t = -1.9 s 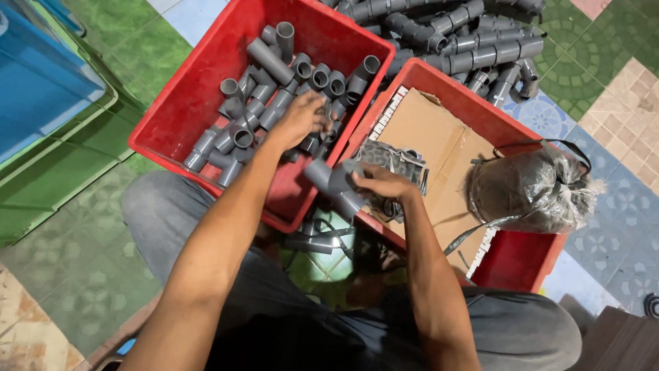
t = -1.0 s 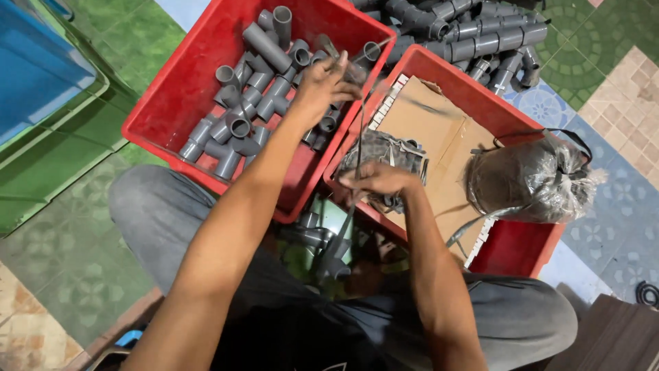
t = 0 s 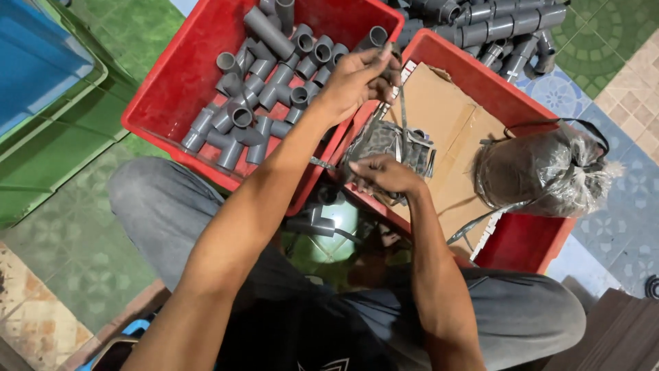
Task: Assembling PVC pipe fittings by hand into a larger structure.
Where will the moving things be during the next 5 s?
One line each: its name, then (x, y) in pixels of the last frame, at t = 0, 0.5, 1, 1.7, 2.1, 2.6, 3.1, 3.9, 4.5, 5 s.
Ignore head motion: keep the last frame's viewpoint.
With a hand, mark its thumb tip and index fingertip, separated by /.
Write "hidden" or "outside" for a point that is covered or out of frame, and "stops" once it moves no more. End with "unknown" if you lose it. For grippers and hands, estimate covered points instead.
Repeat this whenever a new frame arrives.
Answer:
long black strap: (402, 115) (394, 129) (392, 140) (357, 149) (351, 160) (358, 162) (353, 164) (354, 146) (304, 121) (307, 128)
left hand: (390, 60)/(400, 66) (374, 170)/(364, 160) (365, 185)/(362, 174) (371, 117)/(367, 115) (356, 112)/(355, 112) (360, 132)/(359, 131) (362, 127)/(358, 125) (348, 129)/(338, 124) (262, 138)/(256, 134) (232, 128)/(230, 117)
right hand: (354, 169)/(356, 182) (417, 112)/(410, 120) (398, 136)/(401, 128) (363, 201)/(354, 195) (347, 211)/(352, 209) (348, 185)/(347, 186) (348, 200)/(352, 200) (362, 164)/(361, 165) (315, 116)/(322, 106) (248, 128)/(230, 108)

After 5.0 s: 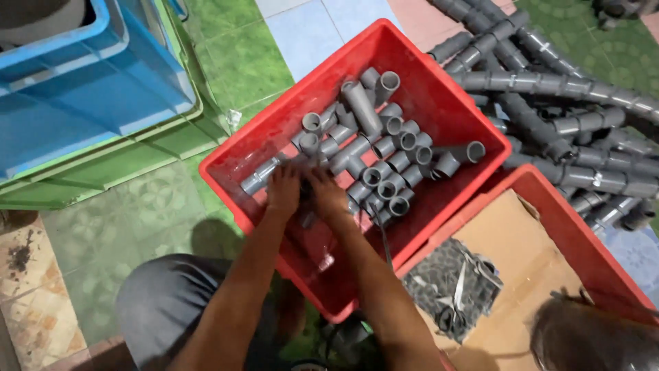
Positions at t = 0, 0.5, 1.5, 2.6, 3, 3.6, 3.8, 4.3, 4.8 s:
long black strap: (371, 211) (365, 212) (402, 259) (466, 317) (482, 329) (441, 354) (442, 352) (430, 251) (444, 251)
gray PVC tee fitting: (306, 185) (318, 189) (415, 331) outside outside outside (469, 370) outside outside
left hand: (295, 184)/(297, 172) (313, 206)/(313, 174) (375, 250)/(370, 224) (384, 261)/(393, 226) (392, 263)/(404, 225) (392, 274)/(412, 231) (384, 253)/(389, 235) (455, 227)/(454, 229) (480, 223)/(476, 232)
right hand: (314, 196)/(303, 172) (318, 192)/(322, 181) (404, 269)/(405, 259) (483, 329)/(477, 318) (493, 343)/(488, 328) (420, 307)/(435, 283) (421, 303)/(434, 283) (416, 329)/(426, 293) (427, 303)/(439, 285)

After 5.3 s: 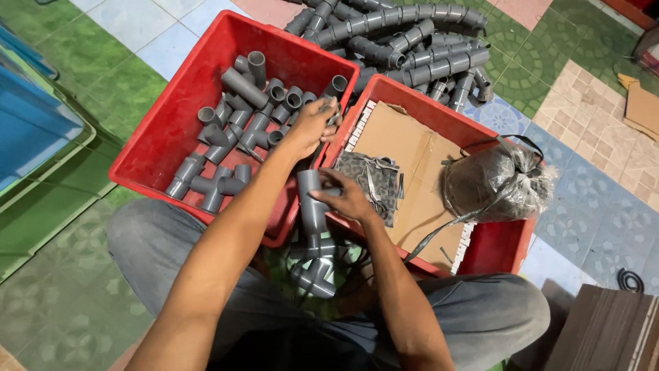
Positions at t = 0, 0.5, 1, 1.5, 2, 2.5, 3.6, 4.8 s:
long black strap: (321, 149) (326, 147) (321, 147) (353, 158) (355, 168) (353, 185) (357, 185) (337, 175)
gray PVC tee fitting: (314, 200) (307, 208) (334, 252) stops
left hand: (336, 100)/(339, 109) (337, 90)/(339, 101) (312, 65)/(321, 72) (351, 181)/(343, 187) (357, 116)/(361, 121) (364, 183)/(362, 197) (358, 204)/(353, 195) (315, 131)/(324, 141)
right hand: (310, 197)/(319, 169) (293, 182)/(292, 173) (304, 181)/(299, 199) (380, 122)/(355, 135) (356, 198)/(349, 198) (379, 133)/(365, 136) (361, 168)/(362, 168) (363, 208)/(359, 202)

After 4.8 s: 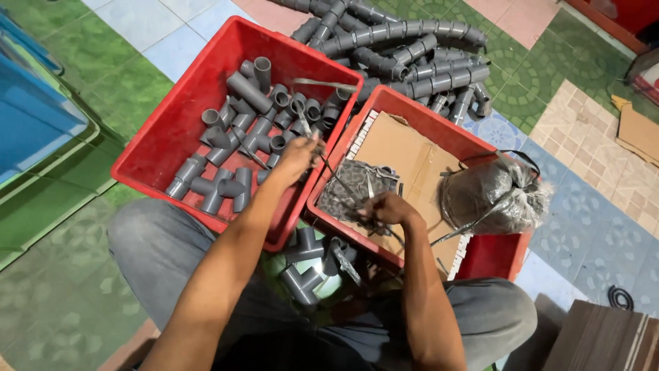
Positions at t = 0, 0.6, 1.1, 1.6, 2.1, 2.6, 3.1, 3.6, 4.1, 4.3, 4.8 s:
long black strap: (338, 180) (327, 173) (336, 173) (336, 174) (381, 187) (392, 175) (393, 181) (393, 181) (393, 181) (391, 166) (375, 170)
gray PVC tee fitting: hidden hidden hidden hidden hidden hidden (280, 148) (278, 145) (297, 135) (319, 135) (329, 156)
left hand: (319, 135)/(326, 146) (309, 136)/(316, 141) (322, 146)/(335, 153) (321, 139)/(331, 156) (264, 123)/(280, 135) (261, 172)/(263, 172) (286, 172)/(279, 168) (284, 168)/(281, 163) (302, 156)/(290, 134) (319, 157)/(305, 135) (323, 178)/(312, 156)
right hand: (362, 213)/(359, 207) (347, 211)/(357, 200) (340, 203)/(344, 201) (340, 176)/(339, 182) (374, 201)/(382, 207) (339, 149)/(349, 139) (297, 149)/(299, 148) (289, 150)/(294, 152) (313, 133)/(317, 128) (381, 148)/(390, 158) (375, 175)/(372, 175)

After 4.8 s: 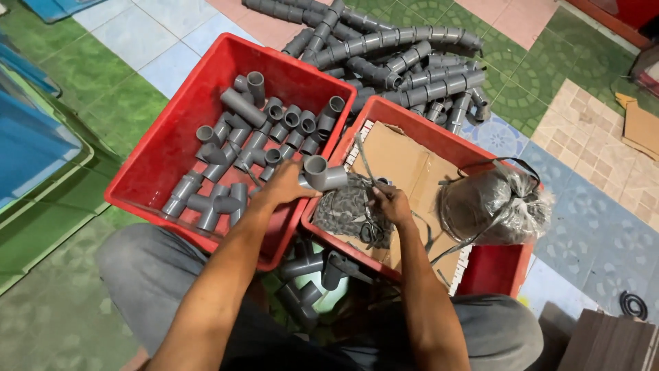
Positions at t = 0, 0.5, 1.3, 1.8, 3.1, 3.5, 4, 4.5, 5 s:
long black strap: (373, 183) (367, 199) (397, 216) (392, 220) (323, 160) (338, 169) (324, 174) (336, 166) (334, 184)
gray PVC tee fitting: (322, 175) (302, 174) (316, 187) (319, 187) (304, 260) stops
left hand: (316, 198)/(306, 174) (290, 197)/(282, 169) (300, 215)/(297, 184) (282, 195)/(279, 190) (311, 119)/(313, 120) (335, 189)/(332, 190) (328, 143)/(334, 151) (329, 181)/(333, 184) (316, 188)/(315, 187)
right hand: (371, 189)/(368, 189) (382, 206)/(379, 201) (328, 210)/(334, 186) (327, 214)/(333, 191) (313, 189)/(312, 203) (386, 124)/(362, 130) (319, 216)/(321, 215) (355, 157)/(348, 159) (346, 172)/(339, 185)

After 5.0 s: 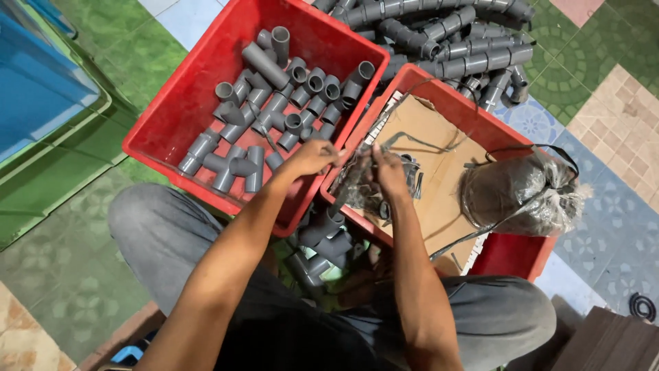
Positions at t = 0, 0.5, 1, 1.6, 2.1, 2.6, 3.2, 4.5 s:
long black strap: (360, 155) (354, 161) (417, 157) (417, 157) (417, 157) (422, 90) (413, 126) (445, 162)
gray PVC tee fitting: hidden hidden hidden (300, 157) (302, 137) (364, 120) (390, 163) (398, 132)
left hand: (339, 157)/(338, 157) (302, 172)/(299, 178) (273, 164)/(268, 161) (307, 173)/(305, 165) (302, 140)/(294, 133) (359, 141)/(352, 113) (380, 177)/(385, 149) (389, 150)/(393, 121)
right hand: (373, 144)/(363, 157) (362, 153)/(374, 158) (303, 140)/(305, 141) (304, 143)/(305, 144) (298, 138)/(309, 131) (375, 103)/(374, 109) (408, 116)/(406, 111) (457, 168)/(456, 161)

